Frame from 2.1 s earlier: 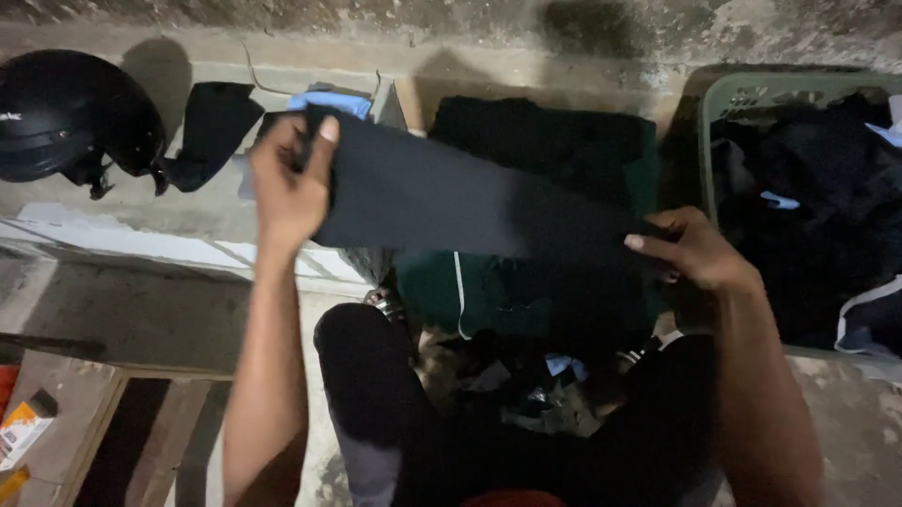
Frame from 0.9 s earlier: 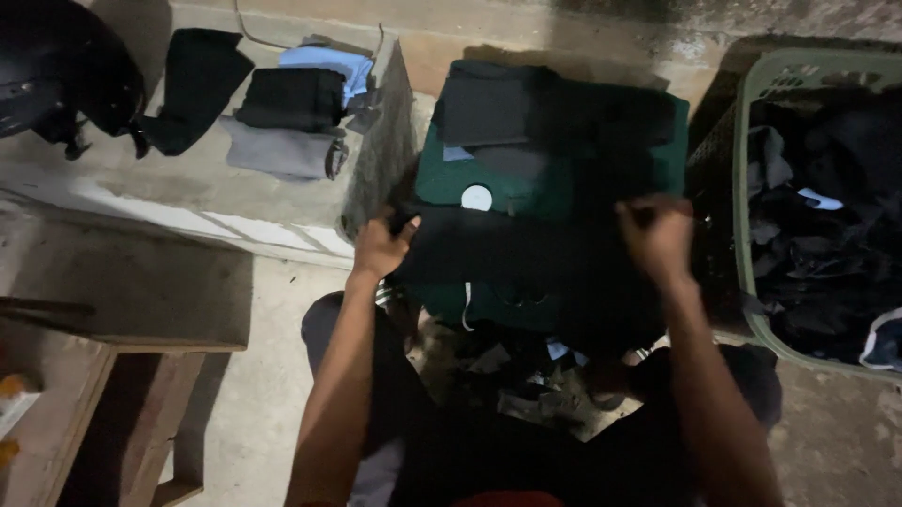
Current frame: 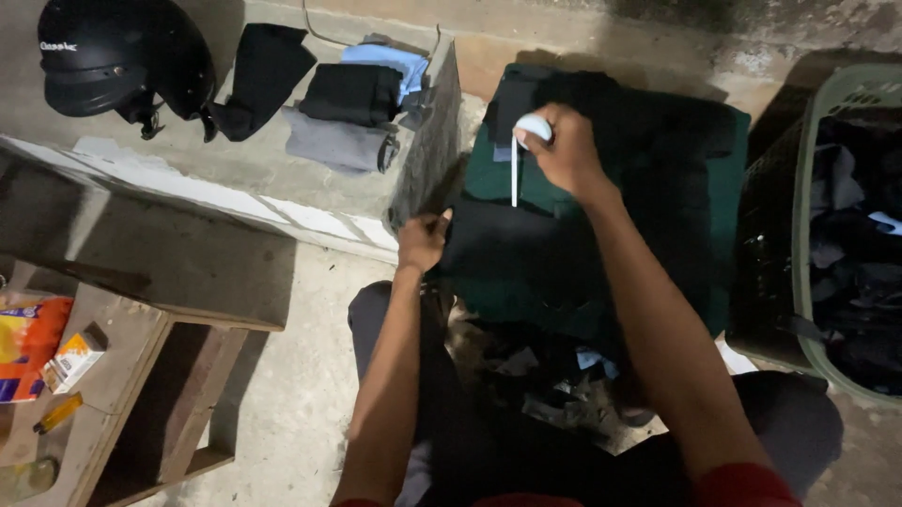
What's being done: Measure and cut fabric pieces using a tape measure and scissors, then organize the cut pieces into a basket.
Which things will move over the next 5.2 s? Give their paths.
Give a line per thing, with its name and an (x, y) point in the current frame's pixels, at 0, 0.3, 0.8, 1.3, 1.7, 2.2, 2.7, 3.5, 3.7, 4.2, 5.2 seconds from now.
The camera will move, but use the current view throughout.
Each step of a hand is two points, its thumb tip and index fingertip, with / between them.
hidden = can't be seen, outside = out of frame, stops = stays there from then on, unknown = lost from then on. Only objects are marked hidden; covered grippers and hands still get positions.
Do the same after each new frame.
round white tape measure: (533, 130) (535, 73) (503, 68) (625, 146) (665, 222) (710, 245) (710, 254) (628, 261) (607, 261) (597, 261) (611, 255)
left hand: (450, 210)/(446, 222) (448, 214)/(442, 226) (466, 205)/(451, 180) (454, 217)/(472, 231) (477, 216)/(491, 247) (486, 227)/(504, 211) (496, 236)/(502, 216) (455, 220)/(449, 224) (446, 219)/(440, 219) (443, 221)/(435, 226) (432, 224)/(430, 224)
right hand: (519, 136)/(530, 126) (519, 76)/(527, 62) (484, 81)/(496, 64) (600, 148)/(615, 123) (666, 227)/(671, 210) (700, 252)/(710, 236) (710, 248)/(715, 220) (620, 272)/(621, 253) (602, 271)/(603, 255) (593, 270)/(592, 252) (604, 261)/(607, 247)

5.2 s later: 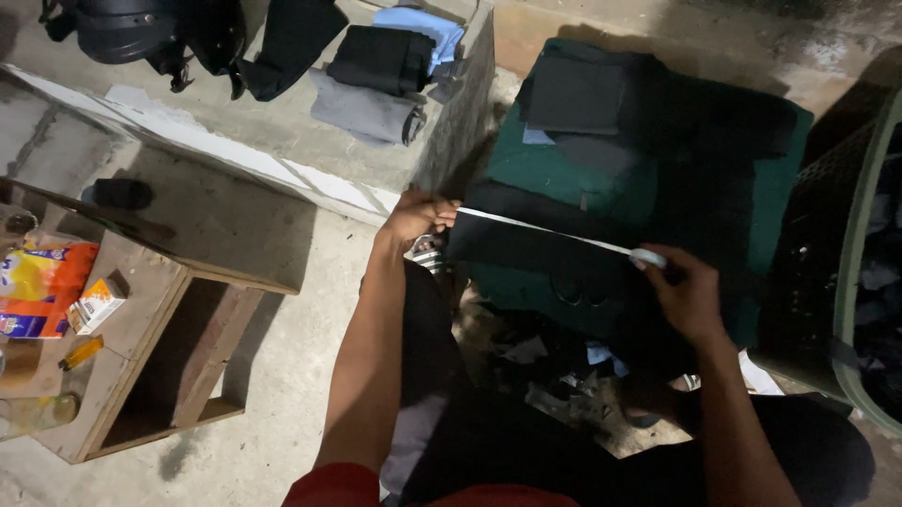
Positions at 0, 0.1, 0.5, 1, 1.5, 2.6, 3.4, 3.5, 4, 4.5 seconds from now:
round white tape measure: (648, 258) (650, 257) (655, 256) (659, 256) (665, 259) (607, 232) (603, 232) (580, 246) (640, 315) (666, 324)
left hand: (459, 205)/(457, 206) (455, 203)/(455, 205) (461, 209)/(457, 212) (458, 209)/(458, 206) (460, 213)/(456, 205) (467, 213)/(459, 210) (460, 189)/(455, 187) (463, 189)/(457, 188) (482, 194)/(473, 192) (467, 190)/(458, 191)
right hand: (640, 263)/(645, 248) (640, 266)/(646, 252) (647, 259)/(650, 244) (649, 260)/(654, 248) (665, 269)/(657, 252) (541, 247)/(546, 229) (530, 236)/(530, 242) (550, 241)/(550, 248) (595, 278)/(594, 292) (619, 297)/(604, 306)

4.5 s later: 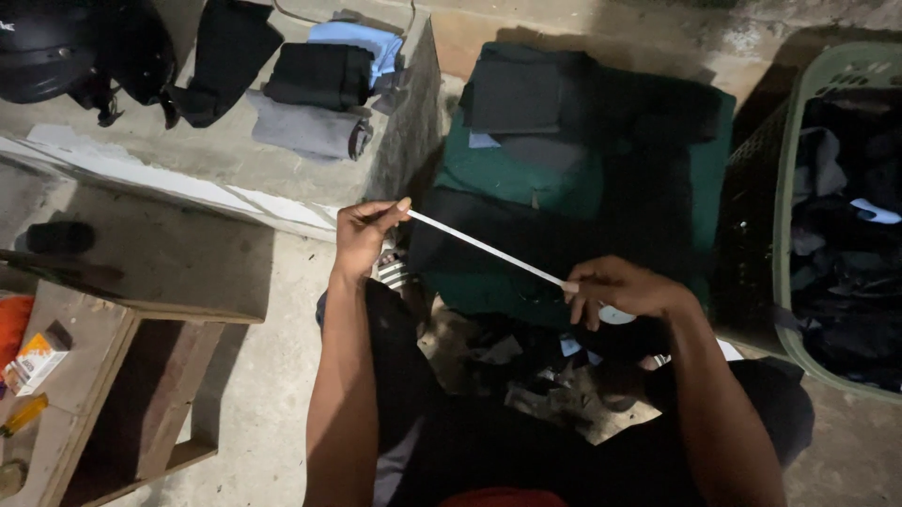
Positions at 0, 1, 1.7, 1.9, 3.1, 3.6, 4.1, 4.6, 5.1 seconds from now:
round white tape measure: (616, 311) (681, 287) (682, 289) (681, 291) (680, 290) (680, 290) (696, 289) (714, 286) (708, 285)
left hand: (414, 202)/(406, 203) (407, 219)/(402, 229) (411, 217)/(408, 221) (411, 216)/(407, 220) (414, 229)/(411, 225) stops
right hand: (570, 290)/(558, 301) (635, 249)/(631, 266) (633, 250)/(631, 267) (633, 250)/(631, 270) (624, 250)/(625, 263) (623, 251)/(630, 265) (649, 263)/(644, 263) (669, 257)/(656, 258) (657, 257)/(656, 261)

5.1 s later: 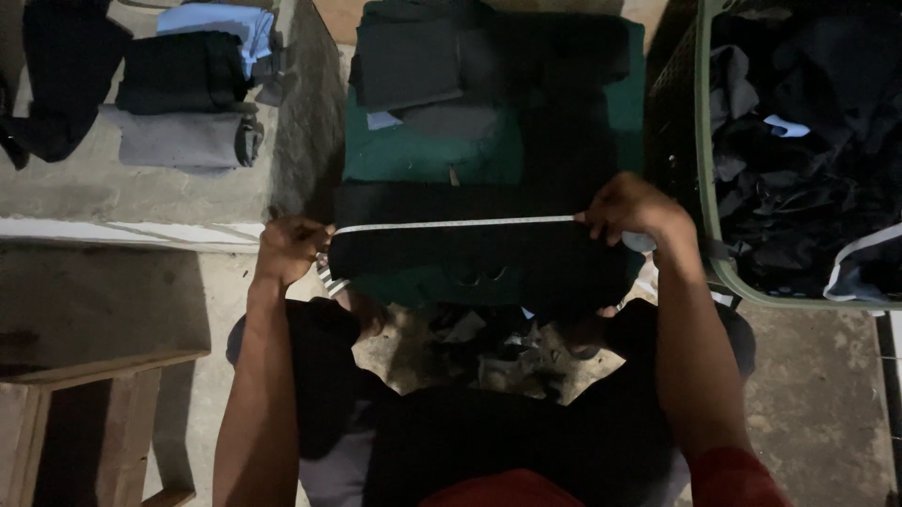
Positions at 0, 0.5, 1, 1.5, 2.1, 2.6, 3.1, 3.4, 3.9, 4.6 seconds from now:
long black fabric strip: (476, 225) (476, 225) (476, 225) (476, 225) (476, 225) (471, 231) (482, 223) (396, 197) (130, 434) (380, 352)
round white tape measure: (638, 239) (648, 238) (652, 236) (656, 237) (663, 239) (711, 249) (747, 230) (719, 201) (586, 201) (522, 175)
left hand: (332, 232)/(330, 231) (331, 230)/(327, 231) (330, 233)/(328, 231) (376, 181)/(377, 171) (577, 220)/(574, 179) (574, 215)/(578, 190) (545, 188)/(542, 173) (353, 156)/(312, 143) outside (338, 370)/(303, 369)
right hand: (586, 218)/(587, 221) (592, 216)/(586, 217) (591, 215)/(588, 217) (579, 217)/(587, 217) (593, 219)/(585, 220) (639, 235)/(641, 237) (746, 176)/(740, 196) (737, 121)/(724, 155) (574, 99)/(568, 106) (505, 152)/(520, 152)

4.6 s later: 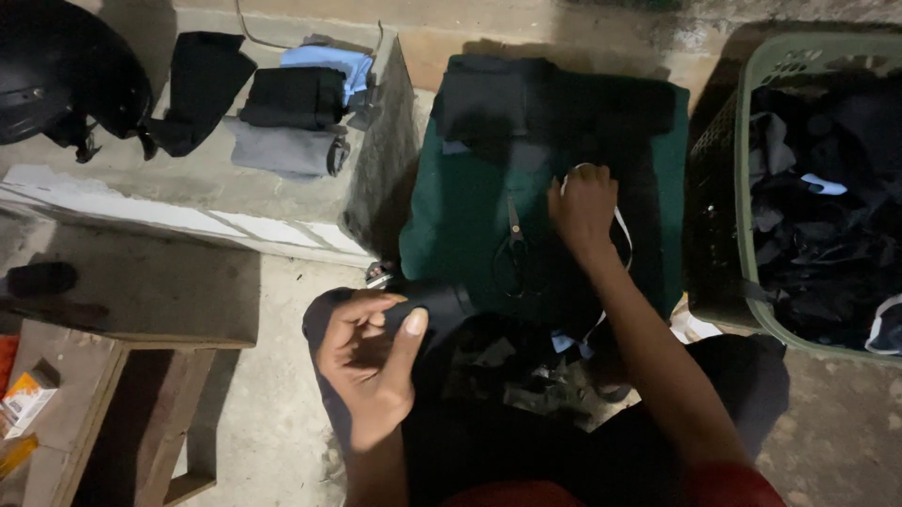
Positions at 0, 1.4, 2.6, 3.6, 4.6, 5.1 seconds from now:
long black fabric strip: (440, 321) (436, 322) (498, 326) (499, 308) (477, 314) (489, 317)
black-handled scissors: (516, 242) (515, 240) (590, 353) (630, 320) (570, 407) (566, 406)
left hand: (418, 313)/(393, 306) (418, 303)/(381, 279) (503, 319)/(469, 266) (506, 279)/(508, 282) (489, 285)/(501, 285) (519, 304)/(506, 305)
right hand: (555, 182)/(567, 183) (496, 237)/(526, 229) (529, 310)/(552, 285) (597, 263)/(600, 266) (617, 414)/(569, 349) (618, 406)/(535, 376)

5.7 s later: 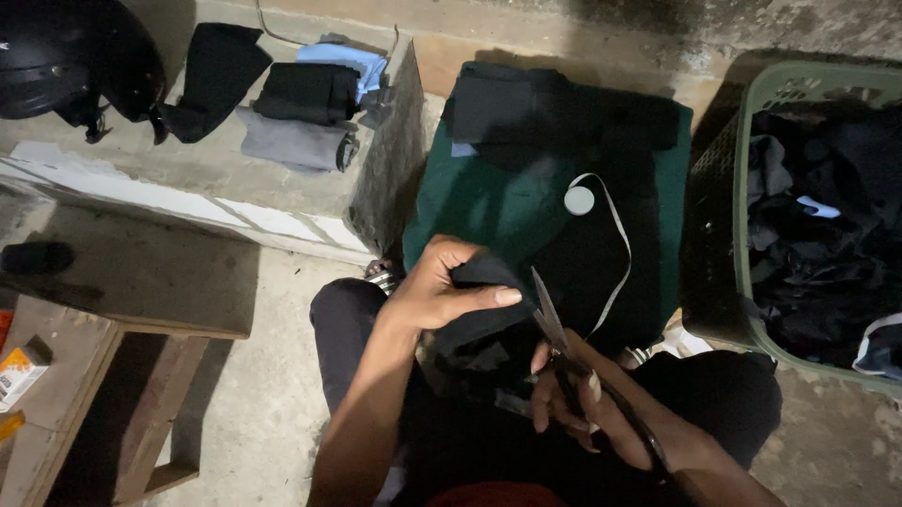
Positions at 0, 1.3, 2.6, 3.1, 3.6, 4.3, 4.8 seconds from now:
left hand: (516, 296)/(503, 299) (514, 297)/(497, 300) (523, 311)/(529, 304) (517, 315)/(521, 303) (514, 311)/(515, 298) stops
right hand: (582, 377)/(528, 367) (576, 374)/(537, 406) (619, 373)/(558, 407) (589, 374)/(555, 407) (585, 367)/(538, 394) (574, 358)/(537, 390) (565, 368)/(542, 392)

